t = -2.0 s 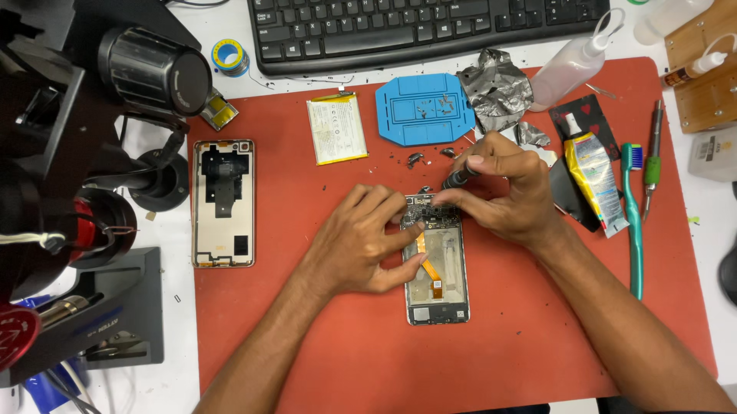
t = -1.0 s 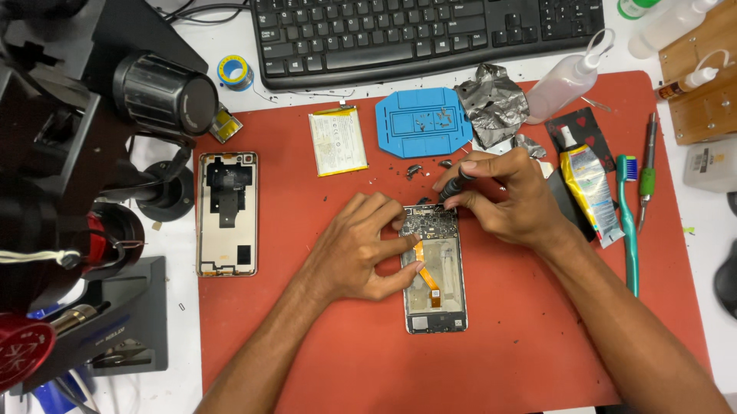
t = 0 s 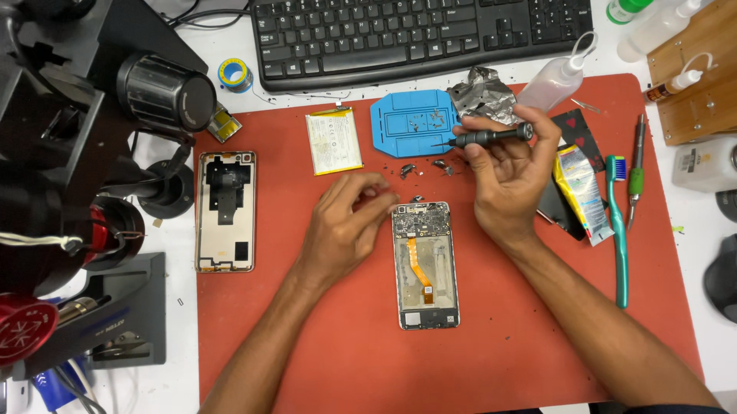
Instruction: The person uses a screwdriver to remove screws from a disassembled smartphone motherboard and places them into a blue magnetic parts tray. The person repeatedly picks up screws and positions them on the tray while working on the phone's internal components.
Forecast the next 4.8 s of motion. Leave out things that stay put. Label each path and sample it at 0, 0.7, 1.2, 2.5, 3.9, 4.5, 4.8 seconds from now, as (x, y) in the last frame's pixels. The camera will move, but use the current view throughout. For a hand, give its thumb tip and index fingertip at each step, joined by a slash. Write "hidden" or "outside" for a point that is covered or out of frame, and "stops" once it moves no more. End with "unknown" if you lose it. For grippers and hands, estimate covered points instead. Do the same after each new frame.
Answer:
dark grey precision screwdriver: (484, 137) (484, 133) (485, 137) (482, 149) (475, 181) (474, 182) (469, 189)
left hand: (387, 200)/(393, 201) (416, 152)/(417, 148) (432, 172)/(434, 163) (432, 175)/(426, 175) (414, 188)/(416, 184) stops
right hand: (471, 143)/(511, 116) (473, 134)/(492, 119) (479, 139)/(498, 121) (460, 152)/(493, 130) (464, 193)/(500, 150) (463, 192)/(497, 152) (456, 199)/(487, 165)

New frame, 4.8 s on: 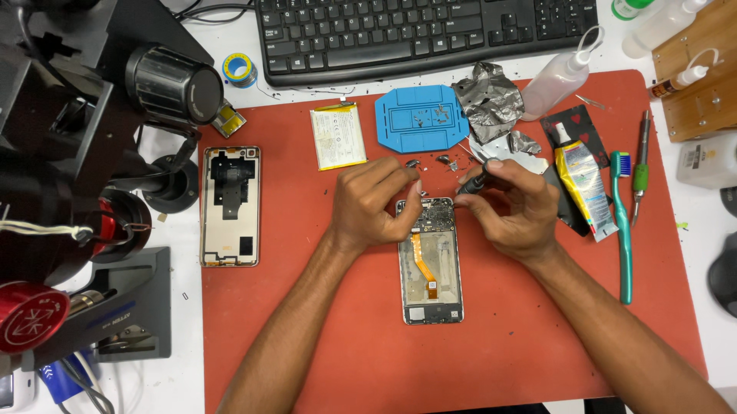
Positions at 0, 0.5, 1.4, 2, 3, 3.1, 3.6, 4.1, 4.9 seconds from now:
dark grey precision screwdriver: (473, 184) (467, 191) (465, 195) (470, 191) (468, 198) (471, 196) (471, 196) (471, 195) (467, 191)
left hand: (419, 182)/(420, 180) (393, 180)/(396, 183) (362, 166)/(344, 138) (373, 175)/(351, 133) (372, 177)/(352, 138) stops
right hand: (460, 194)/(491, 160) (456, 204)/(477, 179) (455, 205)/(473, 184) (467, 199)/(484, 177) (454, 208)/(476, 186) (454, 210)/(486, 186) (458, 208)/(486, 184) (458, 205)/(483, 182) (455, 204)/(473, 176)

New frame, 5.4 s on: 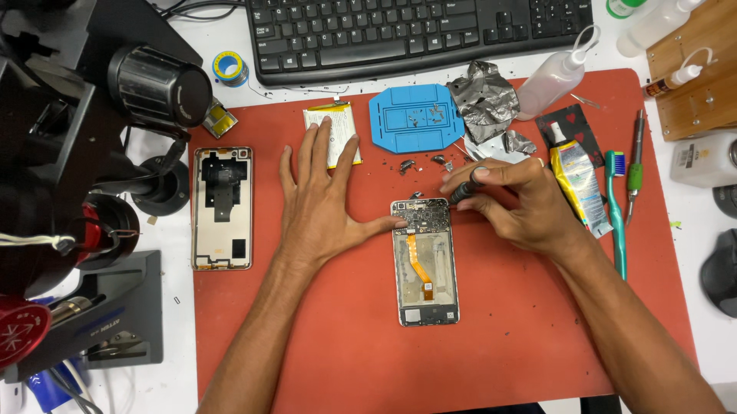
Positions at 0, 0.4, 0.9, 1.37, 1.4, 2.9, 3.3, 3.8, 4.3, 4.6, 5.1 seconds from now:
dark grey precision screwdriver: (464, 191) (464, 191) (463, 190) (455, 185) (455, 185) (488, 142) (483, 118) (466, 111) (462, 113) (466, 110) (468, 109)
left hand: (407, 228)/(356, 139) (407, 228)/(356, 139) (405, 228)/(365, 144) (405, 225)/(382, 155) (405, 225)/(382, 155) (407, 227)/(385, 160) (395, 199)/(371, 152) (389, 194)/(368, 155) (388, 195)/(369, 156) (388, 195)/(369, 156) (365, 186)/(370, 157)
right hand: (453, 199)/(474, 174) (449, 202)/(472, 174) (452, 201)/(472, 173) (448, 195)/(484, 163) (448, 195)/(483, 164) (472, 149)/(537, 108) (470, 122)/(516, 93) (452, 115)/(488, 88) (447, 118)/(479, 89) (452, 114)/(487, 87) (454, 114)/(493, 86)

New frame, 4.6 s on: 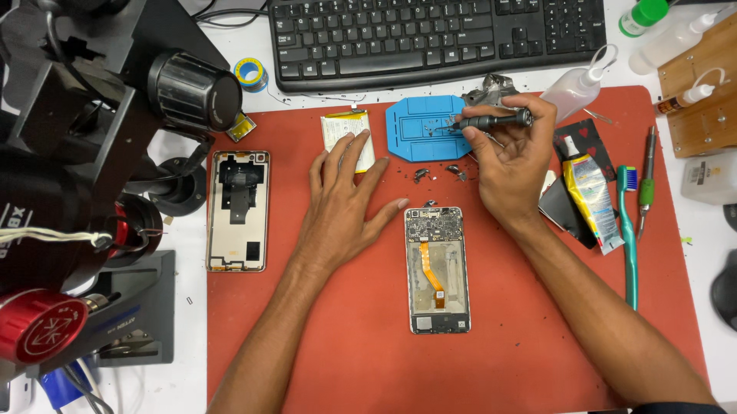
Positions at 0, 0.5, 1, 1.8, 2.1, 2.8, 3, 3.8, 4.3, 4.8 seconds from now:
dark grey precision screwdriver: (485, 122) (487, 121) (489, 127) (480, 125) (483, 123) (488, 123) (492, 127) (461, 174) (473, 171) (504, 130)
left hand: (404, 202)/(386, 164) (381, 193)/(386, 164) (387, 191)/(387, 176) (388, 190)/(384, 184) (388, 190)/(384, 185) (388, 191)/(384, 186) (387, 190)/(385, 183) (409, 202)/(409, 200) (408, 201)/(406, 197) (373, 184)/(371, 197)
right hand: (470, 125)/(507, 100) (473, 125)/(512, 99) (471, 130)/(516, 102) (465, 127)/(497, 106) (469, 126)/(500, 102) (473, 125)/(504, 103) (477, 127)/(516, 103) (446, 185)/(471, 146) (456, 181)/(485, 142) (490, 131)/(529, 112)

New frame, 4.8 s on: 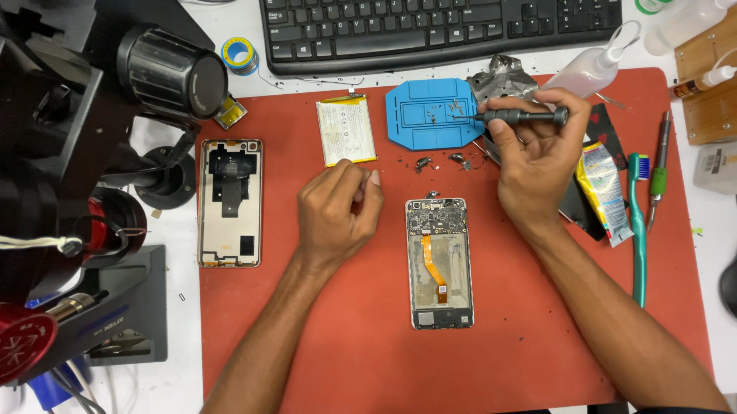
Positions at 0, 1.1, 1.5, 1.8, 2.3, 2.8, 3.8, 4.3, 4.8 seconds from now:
dark grey precision screwdriver: (512, 116) (488, 120) (491, 117) (484, 119) (486, 118) (479, 124) (473, 146) (462, 162) (464, 162)
left hand: (372, 175)/(370, 189) (388, 180)/(380, 191) (387, 180)/(381, 192) (389, 180)/(382, 191) (388, 180)/(383, 190) (391, 182)/(383, 191) (407, 189)/(395, 171) (404, 192)/(405, 188) (405, 192)/(407, 196)
right hand: (497, 117)/(541, 97) (472, 122)/(502, 113) (477, 119)/(505, 112) (471, 121)/(500, 112) (473, 118)/(501, 112) (465, 127)/(489, 120) (468, 141)/(492, 129) (453, 158)/(473, 150) (455, 156)/(471, 150)

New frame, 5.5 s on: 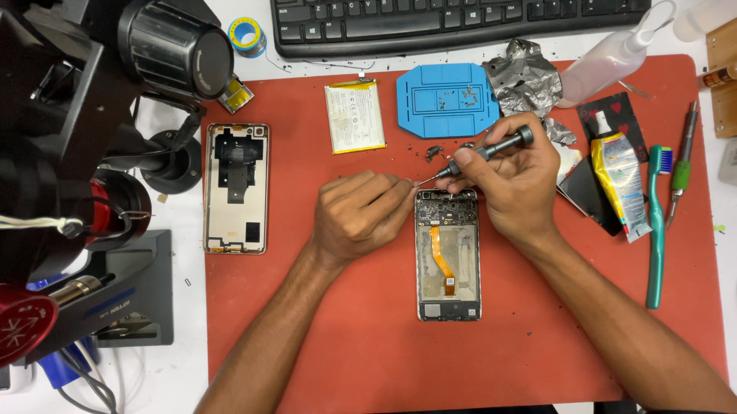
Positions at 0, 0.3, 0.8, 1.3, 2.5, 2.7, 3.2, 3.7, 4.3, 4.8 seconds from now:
dark grey precision screwdriver: (474, 158) (475, 159) (478, 163) (483, 145) (456, 146) (458, 146) (459, 150) (454, 152) (439, 181) (431, 200)
left hand: (412, 184)/(409, 190) (411, 185)/(410, 191) (414, 185)/(409, 187) (408, 173)/(396, 185) (409, 185)/(392, 201) (411, 187)/(394, 203) (408, 186)/(400, 198) (408, 187)/(400, 199) (404, 194)/(399, 198) (401, 183)/(398, 186)
right hand: (461, 153)/(486, 144) (458, 154)/(489, 144) (455, 160)/(488, 141) (466, 153)/(509, 93) (428, 150)/(479, 115) (429, 152)/(480, 116) (429, 152)/(483, 115) (424, 153)/(477, 116) (419, 198)/(455, 156) (416, 212)/(440, 195)

